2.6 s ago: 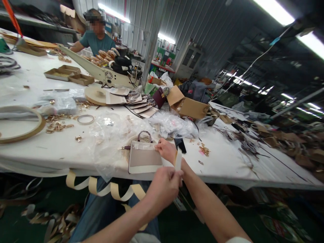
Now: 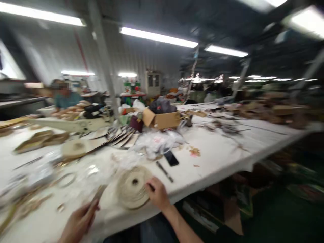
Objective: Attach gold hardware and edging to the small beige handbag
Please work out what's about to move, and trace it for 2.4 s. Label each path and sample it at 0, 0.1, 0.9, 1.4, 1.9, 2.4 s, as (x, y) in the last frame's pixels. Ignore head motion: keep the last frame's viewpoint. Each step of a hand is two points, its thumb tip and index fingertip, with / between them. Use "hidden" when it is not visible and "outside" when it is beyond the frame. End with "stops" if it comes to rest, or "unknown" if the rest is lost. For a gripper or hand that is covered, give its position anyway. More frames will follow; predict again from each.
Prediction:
beige edging strip: (96, 199) (87, 206) outside outside outside outside
left hand: (106, 191)/(102, 208) (97, 197)/(94, 218) outside outside outside outside
right hand: (145, 186)/(144, 189) (144, 186)/(144, 189) (141, 191)/(145, 190) (142, 192)/(145, 191) stops

